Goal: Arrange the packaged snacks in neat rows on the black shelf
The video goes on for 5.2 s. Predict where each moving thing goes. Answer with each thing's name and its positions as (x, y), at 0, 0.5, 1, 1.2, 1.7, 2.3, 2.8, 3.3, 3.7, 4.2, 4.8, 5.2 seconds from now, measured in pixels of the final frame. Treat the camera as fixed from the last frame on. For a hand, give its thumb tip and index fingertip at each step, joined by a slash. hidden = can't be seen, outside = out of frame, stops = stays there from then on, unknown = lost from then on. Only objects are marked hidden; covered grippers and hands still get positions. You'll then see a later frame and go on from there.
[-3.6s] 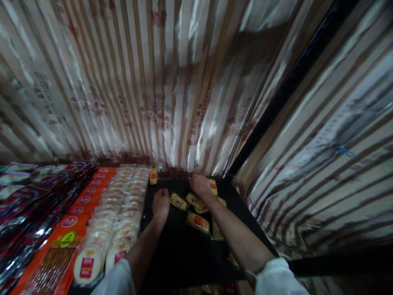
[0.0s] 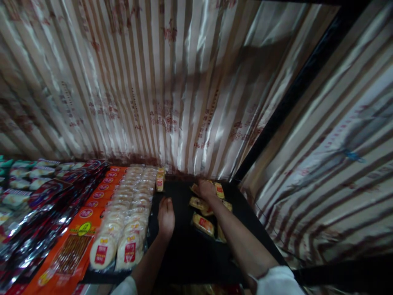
small yellow snack packet: (196, 189) (172, 188) (157, 188) (158, 188) (157, 186) (158, 186) (158, 186) (158, 186) (158, 186) (158, 186) hidden hidden
small yellow snack packet: (198, 203) (198, 203) (198, 203) (198, 203) (198, 203) (194, 201) (172, 210) (164, 203) (160, 193) stops
small yellow snack packet: (203, 224) (203, 224) (203, 224) (203, 224) (203, 224) (203, 224) (203, 224) (203, 224) (203, 224) (203, 224) (201, 230) (192, 242)
right hand: (196, 187)/(197, 187) (173, 183)/(175, 183) (160, 184)/(162, 183) (160, 183)/(162, 183) (162, 185)/(165, 180) (197, 205)/(195, 197) (171, 215)/(171, 208) (165, 205)/(166, 201) (163, 195)/(164, 192) (162, 194)/(162, 188) (191, 211)/(191, 207) (201, 243)/(188, 224)

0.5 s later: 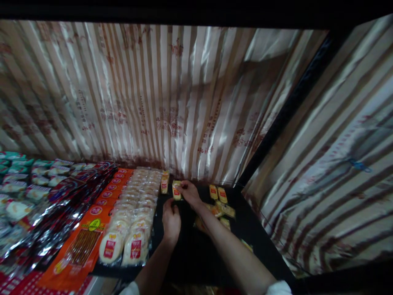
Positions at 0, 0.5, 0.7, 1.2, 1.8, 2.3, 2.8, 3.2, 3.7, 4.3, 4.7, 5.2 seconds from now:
small yellow snack packet: (177, 190) (163, 189) (163, 189) (162, 187) (163, 188) (163, 188) (163, 188) (163, 188) (163, 188) hidden hidden hidden
small yellow snack packet: (201, 206) (201, 206) (201, 206) (201, 206) (198, 205) (176, 212) (168, 205) (165, 194) stops
small yellow snack packet: (200, 225) (200, 225) (200, 225) (200, 225) (200, 225) (200, 225) (200, 225) (200, 225) (200, 225) (204, 231) (195, 241) (187, 238)
left hand: (174, 206)/(174, 199) (168, 211)/(168, 195) (168, 210)/(168, 196) (168, 209)/(168, 194) (169, 214)/(173, 201) (174, 217)/(175, 209) (167, 210)/(166, 206) (166, 215)/(167, 204) (166, 214)/(167, 200) (174, 222)/(178, 209) (187, 241)/(190, 221) (181, 243)/(183, 238)
right hand: (178, 185)/(179, 185) (164, 186)/(167, 185) (165, 186)/(167, 185) (167, 187)/(170, 183) (200, 208)/(198, 200) (175, 216)/(175, 209) (170, 206)/(170, 203) (168, 197)/(168, 194) (167, 196)/(167, 190) (195, 213)/(194, 210) (203, 244)/(191, 226) (190, 233)/(192, 226)

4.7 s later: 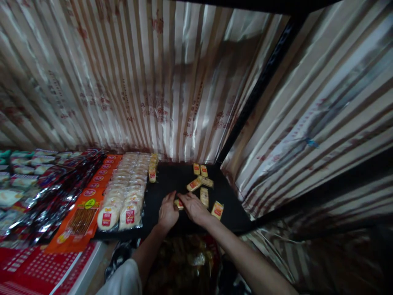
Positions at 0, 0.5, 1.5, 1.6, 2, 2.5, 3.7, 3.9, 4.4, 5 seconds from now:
small yellow snack packet: (179, 203) (172, 202) (150, 176) (149, 176) (150, 176) (149, 178) (149, 178) (149, 178) hidden hidden
small yellow snack packet: (194, 184) (194, 184) (194, 184) (194, 184) (194, 184) (193, 185) (157, 190) (154, 182) (151, 183) (150, 184)
left hand: (174, 206)/(176, 192) (169, 209)/(170, 205) (154, 189)/(153, 182) (154, 189)/(153, 182) (154, 191)/(153, 183) (158, 193)/(158, 186) (155, 205)/(154, 195) (155, 200)/(154, 191) stops
right hand: (186, 206)/(177, 195) (176, 201)/(178, 196) (155, 181)/(155, 175) (155, 181)/(154, 175) (156, 183)/(157, 175) (198, 179)/(200, 176) (159, 194)/(158, 188) (155, 185)/(155, 179) (154, 186)/(153, 179) (177, 187)/(177, 180)

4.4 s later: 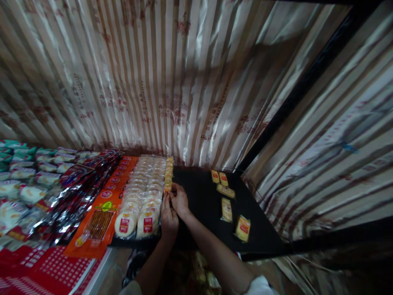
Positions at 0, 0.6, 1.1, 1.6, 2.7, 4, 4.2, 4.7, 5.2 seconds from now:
small yellow snack packet: (227, 210) (227, 210) (202, 218) (185, 227) (167, 198) stops
small yellow snack packet: (243, 228) (243, 228) (243, 228) (243, 228) (243, 228) (225, 240) (204, 243) (180, 223) (168, 204)
left hand: (171, 210)/(169, 194) (172, 211)/(171, 196) (183, 233)/(187, 219) (186, 231)/(184, 224) (170, 212)/(169, 200) (198, 244)/(203, 236) (197, 248)/(201, 239) (174, 238)/(174, 221) (168, 221)/(168, 209)
right hand: (171, 193)/(170, 185) (197, 197)/(196, 189) (201, 224)/(199, 207) (190, 226)/(187, 219) (171, 199)/(170, 192) (223, 237)/(226, 222) (202, 241)/(205, 226) (180, 224)/(180, 214) (170, 206)/(170, 198)

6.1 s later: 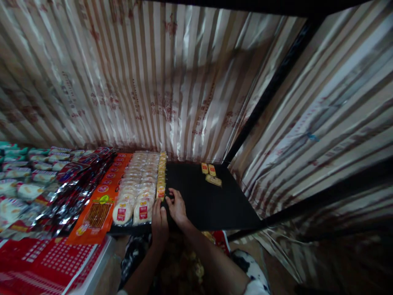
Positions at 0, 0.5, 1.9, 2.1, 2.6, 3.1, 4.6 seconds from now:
small yellow snack packet: (214, 180) (212, 182) (163, 202) (161, 202) (160, 198) (159, 198) (160, 201)
left hand: (161, 208)/(161, 199) (170, 213)/(172, 208) (161, 222)/(162, 208) (160, 218)/(162, 205) (161, 214)/(163, 204) (159, 213)/(160, 203) (180, 204)/(182, 199)
right hand: (169, 197)/(168, 190) (214, 185)/(212, 180) (165, 204)/(164, 198) (165, 202)/(163, 197) (164, 201)/(164, 194) (163, 201)/(162, 191) (198, 175)/(196, 171)

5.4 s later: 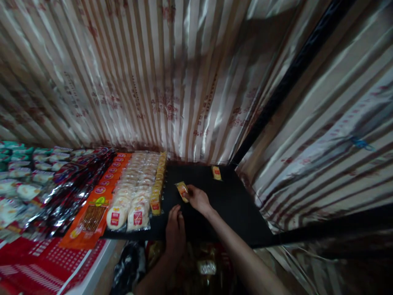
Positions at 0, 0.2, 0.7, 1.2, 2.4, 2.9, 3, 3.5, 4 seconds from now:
small yellow snack packet: (182, 192) (170, 207) (152, 208) (156, 210) stops
left hand: (179, 215)/(180, 207) (169, 228)/(171, 216) (152, 231)/(156, 218) (153, 232)/(156, 218) (158, 231)/(158, 215) (158, 230)/(157, 215) (159, 230)/(158, 216) (158, 231)/(158, 215) (168, 266)/(175, 254)
right hand: (185, 194)/(184, 190) (173, 212)/(171, 206) (157, 215)/(157, 207) (159, 215)/(160, 204) (167, 182)/(168, 177) (171, 170)/(170, 167) (172, 164)/(171, 163) (176, 167)/(173, 165) (189, 260)/(185, 254)

